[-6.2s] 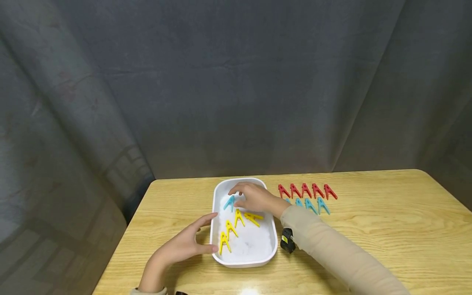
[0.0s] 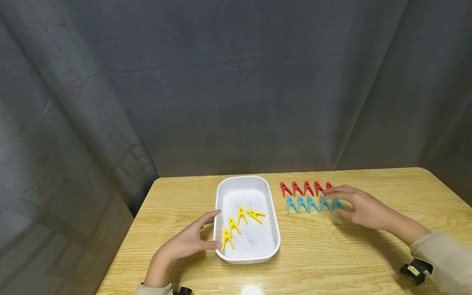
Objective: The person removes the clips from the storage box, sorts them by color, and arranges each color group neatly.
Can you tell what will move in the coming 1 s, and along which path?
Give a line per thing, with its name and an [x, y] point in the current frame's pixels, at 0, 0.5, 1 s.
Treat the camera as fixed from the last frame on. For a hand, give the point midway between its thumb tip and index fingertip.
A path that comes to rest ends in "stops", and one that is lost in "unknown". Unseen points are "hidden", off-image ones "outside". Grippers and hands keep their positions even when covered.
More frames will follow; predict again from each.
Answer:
right hand: [333, 207] [313, 214] [289, 221]

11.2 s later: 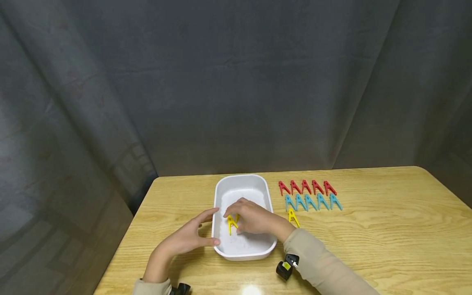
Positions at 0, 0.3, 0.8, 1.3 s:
yellow clip: [232, 224] [232, 225] [233, 224] [251, 225]
right hand: [233, 228] [234, 229] [235, 229] [253, 231]

